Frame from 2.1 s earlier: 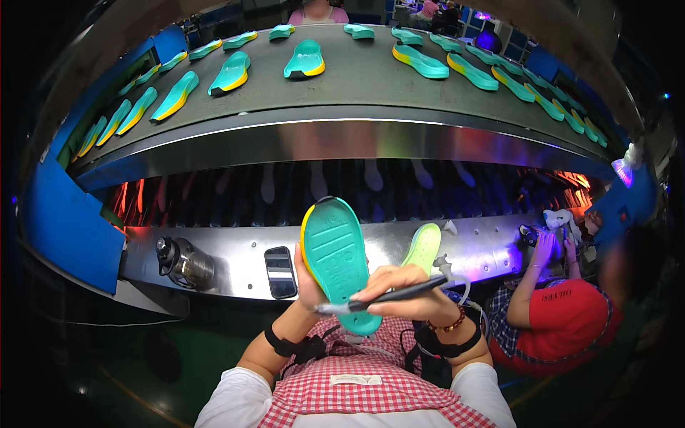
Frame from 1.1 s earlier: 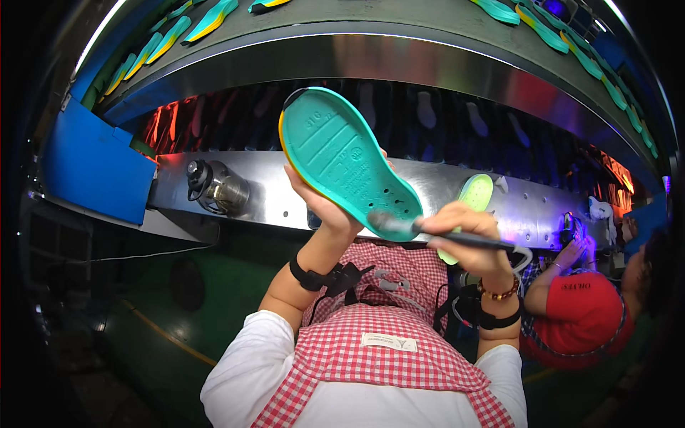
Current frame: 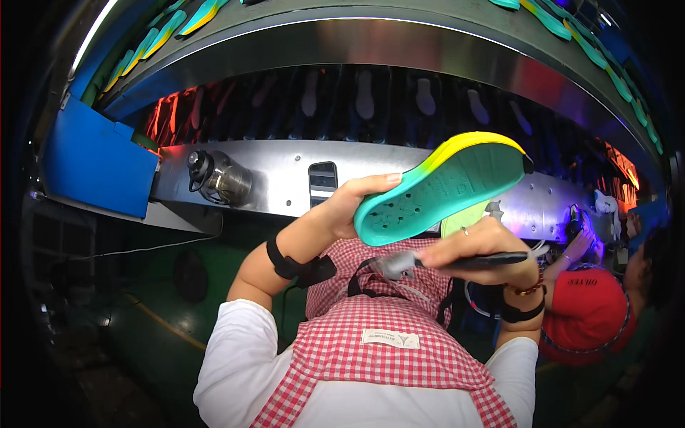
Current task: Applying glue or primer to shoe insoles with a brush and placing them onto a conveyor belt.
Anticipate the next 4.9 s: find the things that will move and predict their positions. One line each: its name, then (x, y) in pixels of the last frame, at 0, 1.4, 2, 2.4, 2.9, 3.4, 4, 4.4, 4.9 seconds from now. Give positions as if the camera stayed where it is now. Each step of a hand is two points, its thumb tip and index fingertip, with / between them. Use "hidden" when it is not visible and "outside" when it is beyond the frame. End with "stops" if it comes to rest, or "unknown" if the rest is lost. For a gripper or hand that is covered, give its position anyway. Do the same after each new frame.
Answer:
teal shoe sole with yellow edge: (444, 187) (396, 191) (383, 179) (370, 165) (371, 148) (401, 131) (435, 148) (437, 211) (419, 199)
black glue brush with tube: (455, 261) (441, 247) (444, 217) (444, 259) (461, 224) (448, 238) (461, 264) (461, 256) (475, 235)
left hand: (393, 179)/(426, 187) (354, 157)/(417, 163) (333, 145)/(405, 138) (308, 141)/(385, 120) (310, 116)/(385, 105) (351, 147)/(407, 134) (375, 142)/(423, 150) (415, 192)/(430, 203) (399, 184)/(418, 190)
right hand: (444, 276)/(434, 265) (430, 248)/(429, 236) (429, 224)/(427, 209) (427, 271)/(421, 256) (461, 232)/(453, 215) (439, 243)/(434, 227) (443, 274)/(439, 260) (453, 263)/(443, 255) (463, 249)/(451, 230)

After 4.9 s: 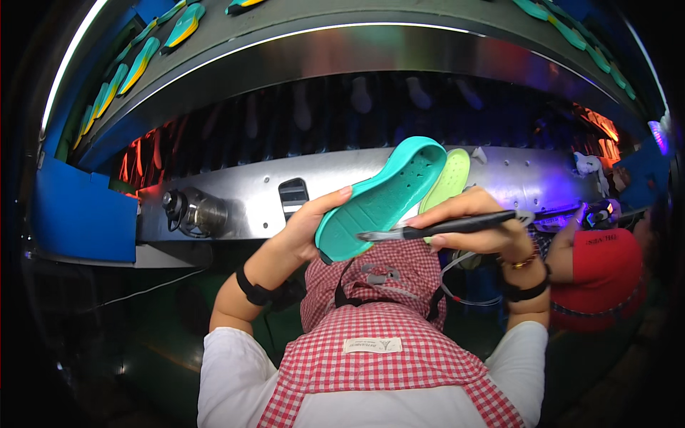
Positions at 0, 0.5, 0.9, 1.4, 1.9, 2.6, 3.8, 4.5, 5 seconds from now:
teal shoe sole with yellow edge: (380, 200) (368, 158) outside hidden hidden outside outside stops
black glue brush with tube: (439, 227) (428, 191) (472, 187) (477, 194) (468, 198) (468, 209) (473, 196) (488, 204) (484, 200)
teal shoe sole with yellow edge: outside outside outside outside outside outside outside (466, 19) (376, 156)
left hand: (355, 190)/(378, 192) (349, 152)/(378, 161) outside unknown
right hand: (429, 243)/(413, 227) (413, 188)/(408, 170) (476, 182)/(459, 173) (460, 185)/(458, 183) (454, 193)/(446, 187) (446, 207)/(449, 207) (465, 199)/(465, 193) (475, 202)/(478, 203) (481, 193)/(470, 195)

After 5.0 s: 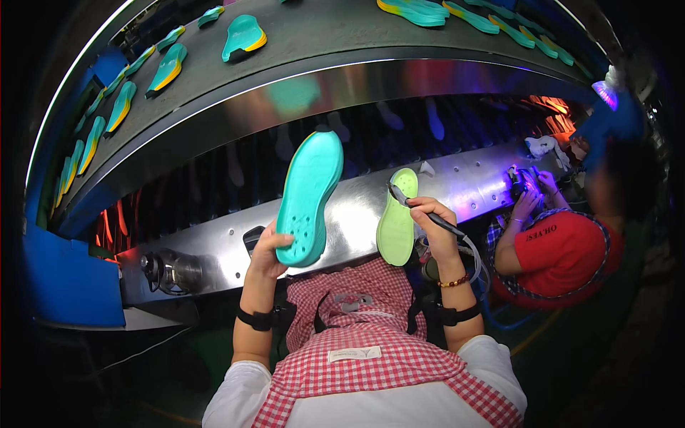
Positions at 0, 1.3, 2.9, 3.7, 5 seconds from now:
black glue brush with tube: (426, 212) (352, 205) (364, 281) (360, 257) (369, 270)
teal shoe sole with yellow edge: (309, 199) (338, 245) (253, 224) (316, 195) (282, 241)
left hand: (291, 240)/(302, 213) (289, 228)/(335, 211) (198, 234)/(243, 189) (266, 229)/(305, 209) (234, 221)/(276, 198)
right hand: (421, 205)/(411, 212) (342, 209)/(338, 201) (357, 284)/(343, 276) (357, 277)/(343, 265) (370, 284)/(358, 267)

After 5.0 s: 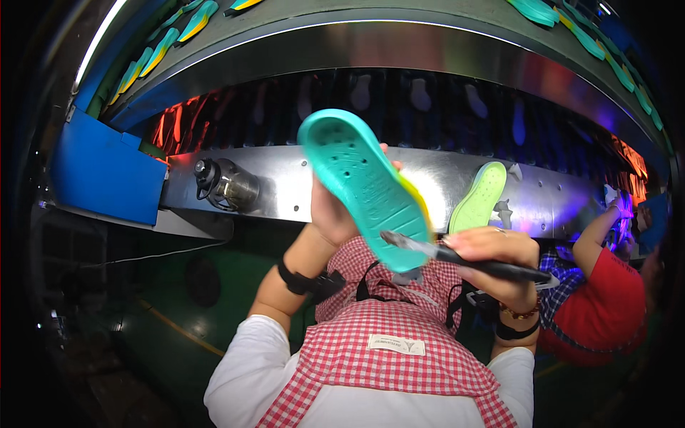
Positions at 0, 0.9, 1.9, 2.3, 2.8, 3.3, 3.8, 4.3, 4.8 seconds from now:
black glue brush with tube: (466, 258) (463, 235) (456, 220) (448, 281) (460, 262) (483, 235) (444, 219) (432, 193) (488, 177)
teal shoe sole with yellow edge: (366, 190) (362, 179) (392, 122) (408, 130) (434, 215) (412, 209) (417, 186) (406, 191) (408, 184)
left hand: (320, 152)/(377, 142) (300, 155)/(362, 133) (328, 144)/(387, 125) (352, 132)/(407, 130) (419, 196)/(439, 200) (392, 194)/(411, 194) (384, 178)/(413, 182) (389, 182)/(414, 181) (378, 179)/(410, 179)
right hand: (459, 273)/(459, 250) (443, 252)/(438, 230) (444, 235)/(437, 215) (431, 293)/(426, 284) (456, 270)/(442, 264) (473, 249)/(460, 240) (433, 221)/(427, 209) (423, 194)/(428, 176) (491, 171)/(471, 166)

